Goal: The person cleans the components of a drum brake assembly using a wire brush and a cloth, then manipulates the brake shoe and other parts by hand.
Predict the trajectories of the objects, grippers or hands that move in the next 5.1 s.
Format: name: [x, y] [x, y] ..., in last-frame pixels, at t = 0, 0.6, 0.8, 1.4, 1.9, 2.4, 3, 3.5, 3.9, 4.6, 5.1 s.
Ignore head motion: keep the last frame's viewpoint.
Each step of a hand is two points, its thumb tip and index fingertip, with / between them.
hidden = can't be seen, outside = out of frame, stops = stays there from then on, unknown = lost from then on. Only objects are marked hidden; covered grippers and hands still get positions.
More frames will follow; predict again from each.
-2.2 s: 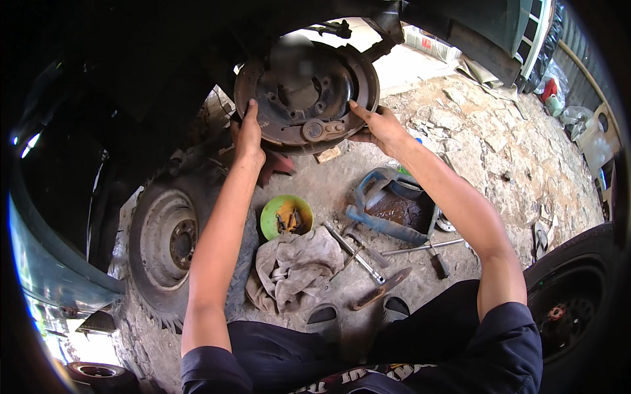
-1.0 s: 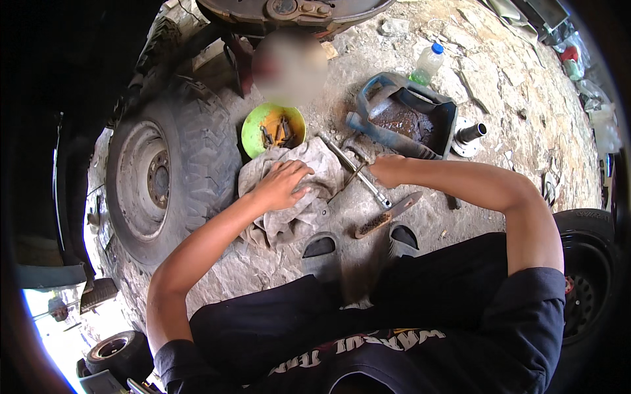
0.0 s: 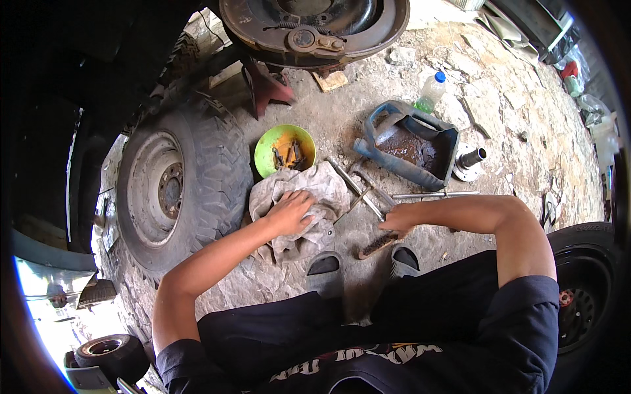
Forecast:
wooden-handled wire brush: [384, 242] [350, 184] [346, 57] outside outside [363, 11] outside outside outside outside outside
left hand: [311, 218]/[314, 201] [273, 120]/[268, 112] [216, 48]/[222, 53] [240, 29]/[241, 46] [249, 25]/[237, 54] [245, 26]/[239, 51] [248, 28]/[241, 49] [249, 28]/[241, 45] [248, 25]/[236, 47] [249, 28]/[244, 49] [248, 26]/[243, 44]
right hand: [402, 241]/[389, 227] [383, 183]/[364, 166] [397, 94]/[369, 59] [367, 36]/[359, 15] [357, 33]/[351, 20] [394, 44]/[387, 30] [388, 24]/[370, 10] [379, 30]/[363, 15] [383, 28]/[367, 14] [354, 32]/[343, 21] [383, 28]/[370, 14]

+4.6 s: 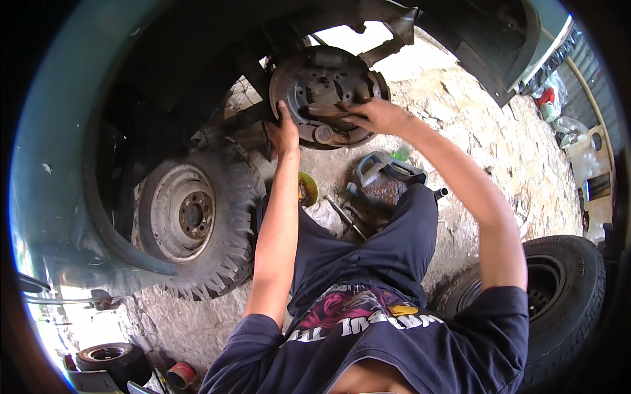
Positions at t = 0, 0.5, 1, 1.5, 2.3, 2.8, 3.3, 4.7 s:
wooden-handled wire brush: [334, 111] [351, 114] [361, 114] [375, 88] [373, 89] [370, 82] [368, 75] [372, 84]
right hand: [352, 124]/[344, 112] [370, 121]/[363, 107] [376, 124]/[370, 103] [382, 116]/[379, 86] [376, 112]/[384, 86] [374, 107]/[382, 83] [372, 99]/[375, 71] [376, 107]/[381, 81]

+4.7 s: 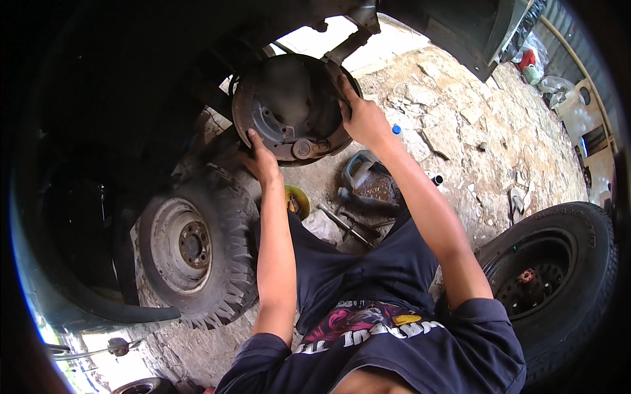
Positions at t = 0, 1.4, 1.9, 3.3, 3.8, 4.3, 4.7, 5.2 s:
wooden-handled wire brush: [338, 84] [287, 133] [305, 109] [333, 100] [344, 142] [362, 142] [347, 133] [339, 137]
right hand: [347, 108]/[347, 79] [339, 145]/[323, 116] [350, 123]/[329, 97] [358, 109]/[348, 80] [358, 144]/[342, 118] [344, 139]/[320, 125] [341, 130]/[312, 119] [337, 130]/[314, 115]

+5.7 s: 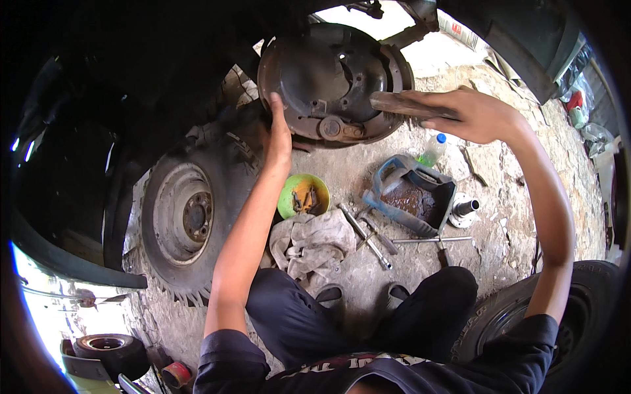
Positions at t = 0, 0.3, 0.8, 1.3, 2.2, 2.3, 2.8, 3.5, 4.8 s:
wooden-handled wire brush: [408, 105] [378, 211] [368, 264] [376, 283] stops
dirty grey cloth: [312, 244] [312, 244] [311, 262] [314, 262] outside [349, 259] [336, 187] [358, 222] [338, 220]
left hand: [271, 101]/[272, 105] [324, 159]/[322, 161] [335, 230]/[325, 216] [317, 229]/[321, 221] [305, 147]/[329, 144] [362, 170]/[342, 159] [310, 129]/[311, 134] [298, 127]/[307, 128] [307, 126]/[293, 143]
right hand: [424, 124]/[406, 92] [404, 216]/[406, 194] [385, 259]/[384, 251] [352, 238]/[368, 218] [347, 133]/[348, 113] [347, 87]/[346, 56] [352, 79]/[366, 64] [336, 113]/[360, 107] [348, 116]/[351, 98]

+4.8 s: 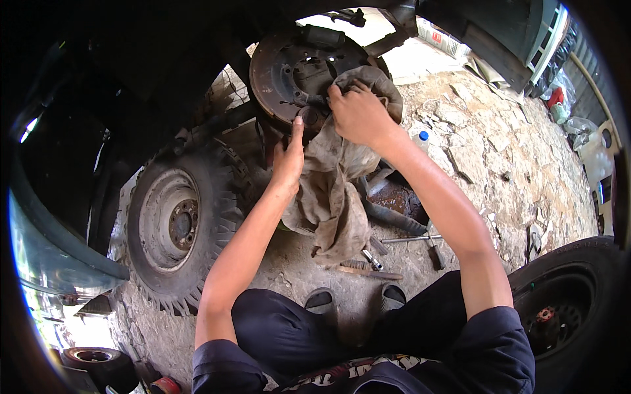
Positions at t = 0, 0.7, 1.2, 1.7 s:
dirty grey cloth: [335, 172] [365, 177] [365, 168] [371, 171]
left hand: [299, 119]/[285, 141] [303, 128]/[310, 138] [289, 111]/[303, 120] [301, 126]/[318, 131]
right hand: [338, 110]/[341, 94] [374, 60]/[373, 61] [309, 107]/[317, 84] [351, 99]/[360, 98]

